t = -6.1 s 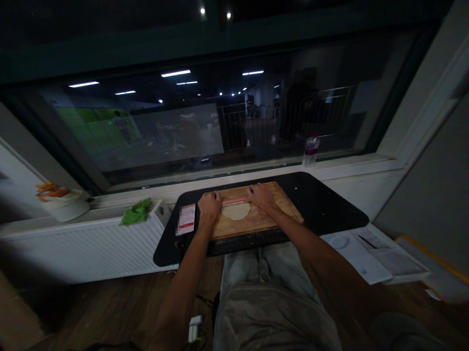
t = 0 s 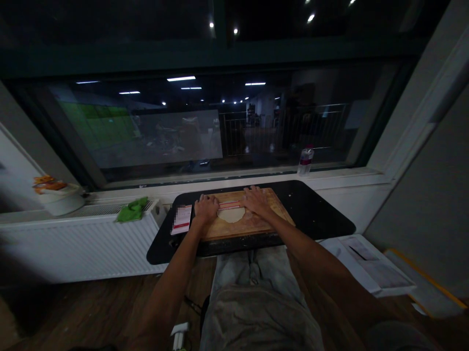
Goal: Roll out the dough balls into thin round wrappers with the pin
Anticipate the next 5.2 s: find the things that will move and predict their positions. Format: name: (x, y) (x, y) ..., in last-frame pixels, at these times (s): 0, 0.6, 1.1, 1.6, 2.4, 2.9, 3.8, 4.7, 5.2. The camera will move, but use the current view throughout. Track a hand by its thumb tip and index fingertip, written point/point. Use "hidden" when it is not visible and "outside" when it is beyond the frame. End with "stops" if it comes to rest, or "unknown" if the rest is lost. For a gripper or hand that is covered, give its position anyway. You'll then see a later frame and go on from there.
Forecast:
left hand: (217, 205)/(217, 201) (215, 205)/(216, 203) (216, 205)/(216, 202) (216, 205)/(217, 203) (215, 200)/(214, 202) (212, 194)/(213, 200) (214, 198)/(212, 195) (216, 203)/(218, 198) (216, 212)/(218, 208)

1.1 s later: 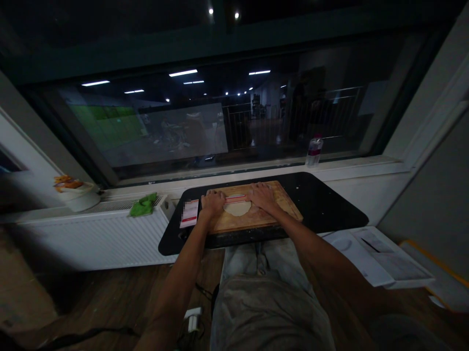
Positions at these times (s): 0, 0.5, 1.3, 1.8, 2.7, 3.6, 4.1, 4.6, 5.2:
left hand: (221, 201)/(222, 198) (222, 201)/(222, 199) (220, 196)/(219, 198) (216, 190)/(218, 196) (220, 194)/(218, 191) (222, 198)/(223, 194) (222, 208)/(224, 204) (223, 199)/(224, 195) (223, 198)/(223, 201)

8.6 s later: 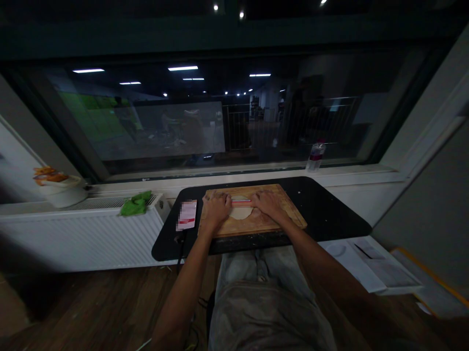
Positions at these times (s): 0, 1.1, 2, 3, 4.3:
wooden rolling pin with red and white label: (241, 203) (236, 206) (237, 213) (239, 216) (242, 214)
left hand: (229, 197)/(230, 199) (229, 209)/(227, 201) (232, 223)/(227, 210) (230, 219)/(228, 212) (230, 212)/(231, 206)
right hand: (255, 196)/(256, 199) (246, 199)/(245, 198) (247, 203)/(246, 198) (251, 218)/(249, 206) (253, 211)/(251, 203)

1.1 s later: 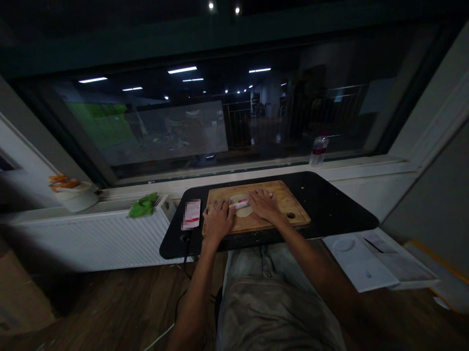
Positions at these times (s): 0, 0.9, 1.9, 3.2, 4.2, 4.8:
wooden rolling pin with red and white label: (239, 205) (240, 211) (242, 214) (245, 212) (241, 208) (241, 208)
left hand: (232, 208)/(230, 200) (235, 221)/(230, 208) (233, 217)/(231, 211) (233, 210)/(234, 205) (237, 216)/(233, 203) (238, 216)/(233, 203)
right hand: (248, 197)/(247, 196) (250, 201)/(248, 196) (254, 216)/(252, 204) (255, 208)/(254, 201) (246, 213)/(247, 195) (244, 215)/(247, 196)

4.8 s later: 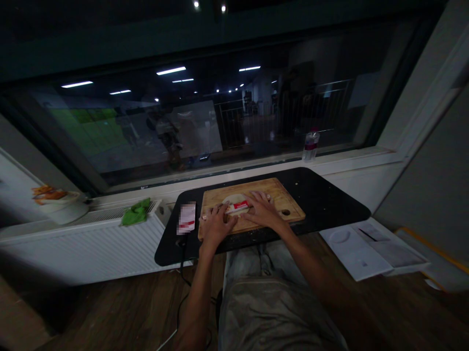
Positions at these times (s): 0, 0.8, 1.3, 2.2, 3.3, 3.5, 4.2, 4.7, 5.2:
left hand: (234, 215)/(229, 203) (231, 214)/(229, 203) (232, 214)/(229, 204) (230, 216)/(230, 206) (232, 215)/(234, 206) (228, 217)/(233, 207) (227, 216)/(230, 205) (226, 206)/(228, 201) (227, 209)/(230, 204)
right hand: (241, 214)/(242, 195) (241, 214)/(242, 196) (240, 213)/(241, 197) (248, 213)/(243, 202) (246, 214)/(241, 203) (249, 217)/(242, 204) (247, 211)/(241, 202) (246, 203)/(243, 198) (249, 217)/(245, 205)

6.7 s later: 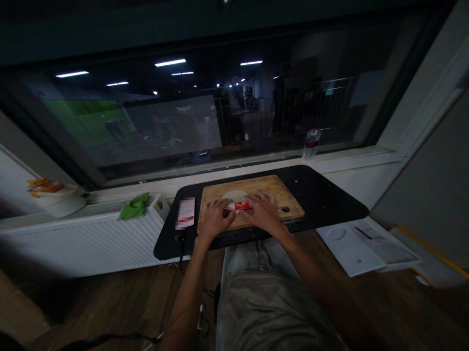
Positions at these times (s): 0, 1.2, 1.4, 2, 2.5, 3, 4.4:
wooden rolling pin with red and white label: (239, 206) (238, 207) (238, 209) (238, 211) (238, 200) (237, 210) (243, 174)
left hand: (233, 210)/(233, 202) (227, 208)/(235, 202) (227, 210)/(234, 203) (227, 211)/(232, 204) (226, 203)/(229, 195) (224, 206)/(228, 203) (238, 200)/(229, 196)
right hand: (240, 209)/(242, 197) (245, 206)/(241, 198) (248, 209)/(241, 200) (246, 209)/(241, 201) (243, 193)/(244, 195) (247, 206)/(243, 198) (255, 187)/(252, 180)

